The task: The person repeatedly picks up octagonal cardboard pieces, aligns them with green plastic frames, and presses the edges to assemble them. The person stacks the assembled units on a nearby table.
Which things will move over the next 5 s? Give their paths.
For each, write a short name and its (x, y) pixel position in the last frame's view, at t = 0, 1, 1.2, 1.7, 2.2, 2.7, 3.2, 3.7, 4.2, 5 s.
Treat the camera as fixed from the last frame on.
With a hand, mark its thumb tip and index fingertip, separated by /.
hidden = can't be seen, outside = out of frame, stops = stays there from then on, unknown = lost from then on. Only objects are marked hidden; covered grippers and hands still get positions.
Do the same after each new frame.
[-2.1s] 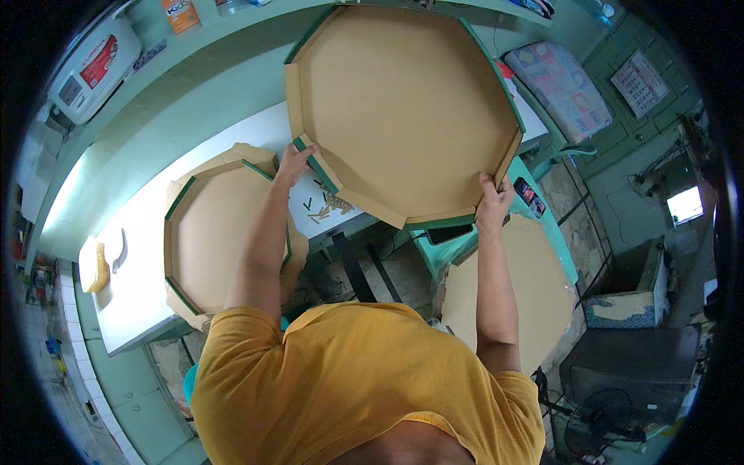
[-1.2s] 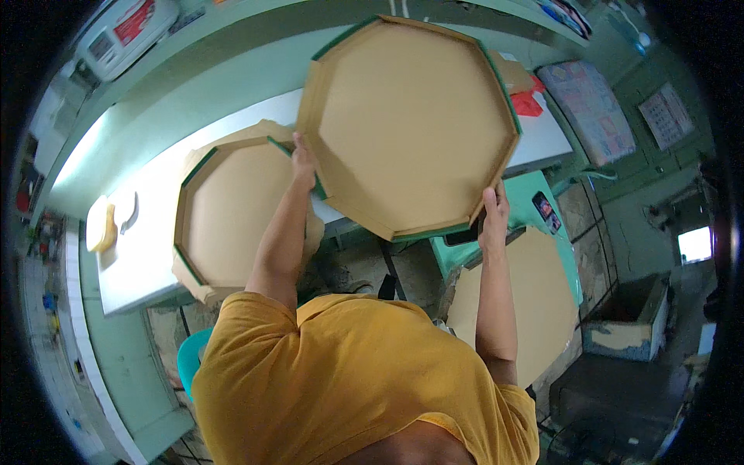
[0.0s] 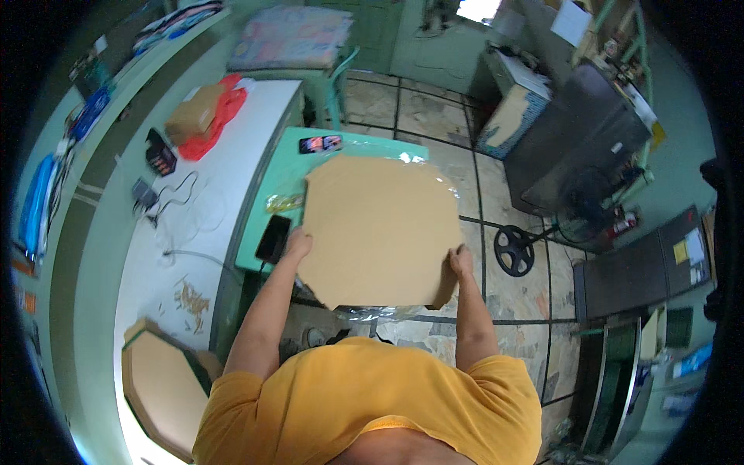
octagonal cardboard tray with green edges: (380, 232) (425, 222) (438, 181) (512, 188) (464, 195) (403, 247) (409, 255) (406, 250) (405, 247) (405, 239)
left hand: (307, 235)/(306, 225) (272, 229)/(284, 220) (306, 185)/(311, 175) (333, 140)/(306, 106) (320, 192)/(330, 182) (352, 253)/(330, 244) (364, 294)/(362, 288) (371, 293)/(370, 289) (374, 298)/(371, 286) (381, 299)/(380, 284)
right hand: (449, 249)/(457, 246) (484, 237)/(476, 224) (501, 185)/(517, 171) (536, 203)/(563, 172) (538, 195)/(541, 183) (459, 264)/(453, 240) (436, 288)/(435, 284) (430, 303)/(427, 280) (424, 300)/(430, 282) (416, 301)/(419, 287)

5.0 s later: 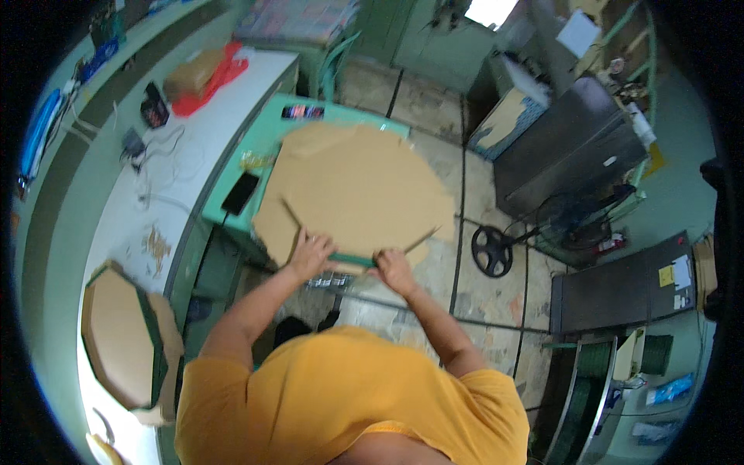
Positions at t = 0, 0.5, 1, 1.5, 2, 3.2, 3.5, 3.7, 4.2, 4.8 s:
octagonal cardboard tray with green edges: (358, 195) (362, 193) (297, 161) (226, 147) (155, 145) (194, 154) (249, 149) (330, 178) (340, 196) (337, 197)
left hand: (335, 264)/(335, 248) (334, 261)/(330, 252) (283, 242)/(283, 237) (184, 247)/(183, 243) (136, 223)/(135, 226) (148, 225)/(149, 222) (151, 223)/(146, 225) (182, 199)/(182, 200) (291, 253)/(294, 247) (300, 254)/(299, 251)
right hand: (371, 271)/(375, 257) (365, 268)/(371, 265) (299, 261)/(298, 246) (320, 159)/(323, 149) (205, 144)/(209, 141) (250, 154)/(253, 153) (317, 169)/(317, 168) (380, 212)/(373, 210) (380, 261)/(376, 249) (366, 264)/(363, 244)

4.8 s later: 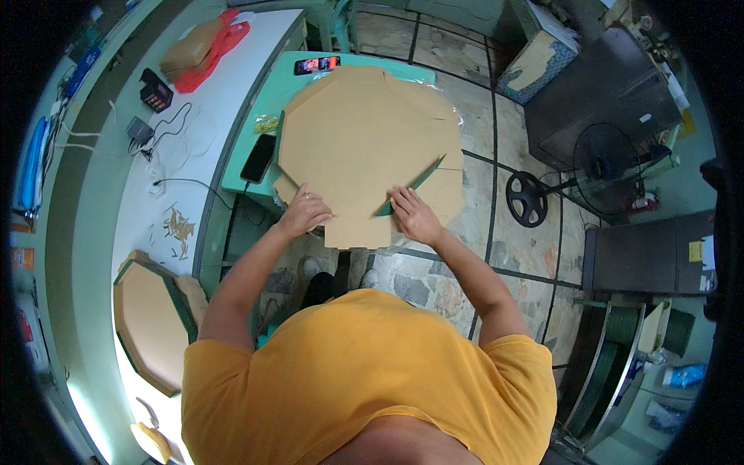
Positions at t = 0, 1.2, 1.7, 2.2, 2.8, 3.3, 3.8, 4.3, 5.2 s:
octagonal cardboard tray with green edges: (364, 151) (365, 140) (365, 140) (364, 138) (361, 140) (360, 145) (347, 89) (275, 96) (166, 132)
left hand: (329, 215)/(327, 212) (332, 203)/(330, 197) (332, 208)/(327, 206) (331, 207)/(325, 204) (335, 201)/(334, 197) (341, 217)/(338, 208) (320, 184)/(322, 187) (237, 201)/(236, 194) (139, 208)/(139, 209)
right hand: (400, 221)/(395, 200) (393, 202)/(392, 199) (400, 207)/(396, 202) (382, 205)/(385, 201) (382, 193)/(387, 192) (382, 218)/(381, 210) (345, 206)/(339, 192) (397, 106)/(400, 91) (214, 123)/(226, 112)

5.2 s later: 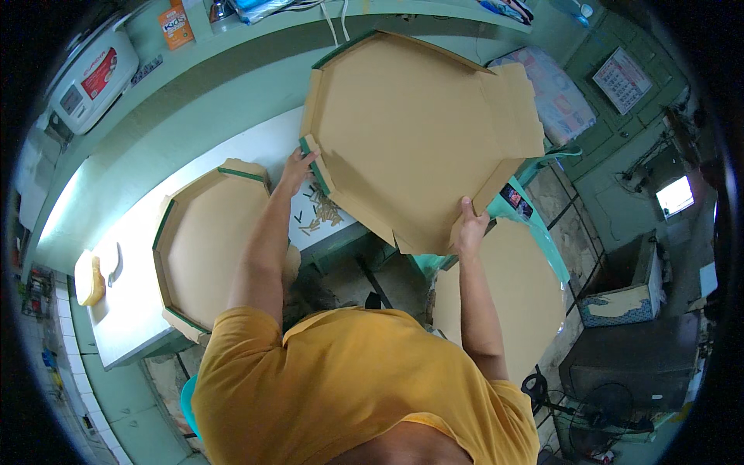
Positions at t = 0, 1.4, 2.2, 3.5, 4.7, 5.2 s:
octagonal cardboard tray with green edges: (413, 139) (499, 301) (503, 307) (511, 302) (473, 224) (448, 204)
left hand: (315, 151)/(308, 148) (438, 260)/(446, 253) (454, 323)/(454, 320) (459, 328)/(464, 317) (396, 277)/(397, 266) (351, 225)/(347, 220)
right hand: (465, 197)/(472, 193) (510, 356)/(514, 355) (487, 354)/(492, 346) (483, 350)/(490, 344) (557, 318)/(577, 311) (516, 267)/(508, 257)

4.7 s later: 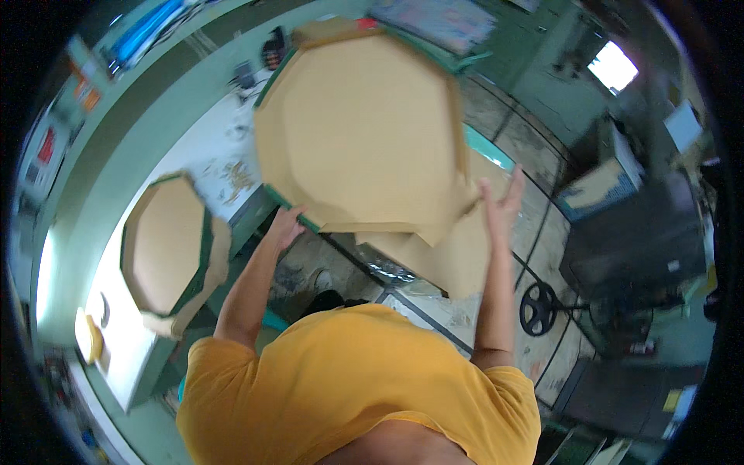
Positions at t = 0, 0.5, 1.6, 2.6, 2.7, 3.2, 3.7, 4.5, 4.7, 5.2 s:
octagonal cardboard tray with green edges: (360, 134) (300, 117) (261, 94) (432, 200) (434, 198) (438, 203) (437, 201) (441, 196) (442, 194) (418, 137)
left hand: (306, 207)/(308, 199) (256, 179)/(255, 178) (218, 139)/(225, 144) (378, 248)/(388, 241) (380, 247)/(382, 242) (382, 244)/(384, 239) (373, 262)/(385, 241) (383, 249)/(390, 234) (386, 245)/(387, 236) (369, 217)/(365, 218)
right hand: (477, 181)/(502, 168) (393, 142)/(392, 141) (350, 111)/(353, 109) (454, 279)/(458, 267) (445, 273)/(446, 268) (437, 268)/(437, 257) (425, 286)/(439, 259) (421, 268)/(428, 257) (419, 264)/(424, 256) (380, 233)/(382, 223)

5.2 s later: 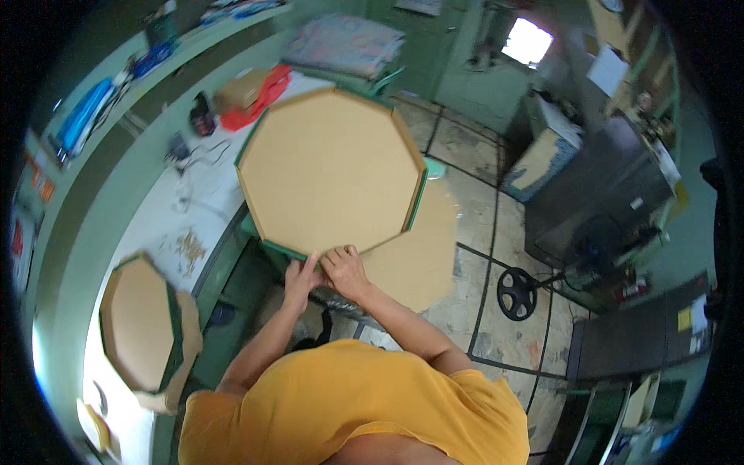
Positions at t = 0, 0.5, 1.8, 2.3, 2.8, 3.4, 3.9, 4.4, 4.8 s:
octagonal cardboard tray with green edges: (330, 174) (255, 163) (185, 161) (178, 154) (177, 159) (124, 300) (131, 316) stops
flat die-cut cardboard sheet: (416, 256) (416, 256) (416, 256) (416, 256) (416, 256) (416, 256) (416, 256) (379, 226) (382, 234)
left hand: (311, 258)/(309, 260) (226, 250)/(227, 243) (159, 211)/(159, 210) (166, 227)/(169, 224) (164, 235)/(172, 227) (219, 257)/(211, 252) (274, 229)/(285, 224) (312, 218)/(305, 217) (300, 226)/(294, 229)
right hand: (325, 271)/(324, 262) (359, 165)/(365, 153) (245, 158)/(247, 151) (255, 158)/(257, 151) (256, 158)/(258, 154) (152, 259)/(159, 262) (275, 243)/(263, 227) (439, 253)/(452, 253) (446, 259)/(447, 265)

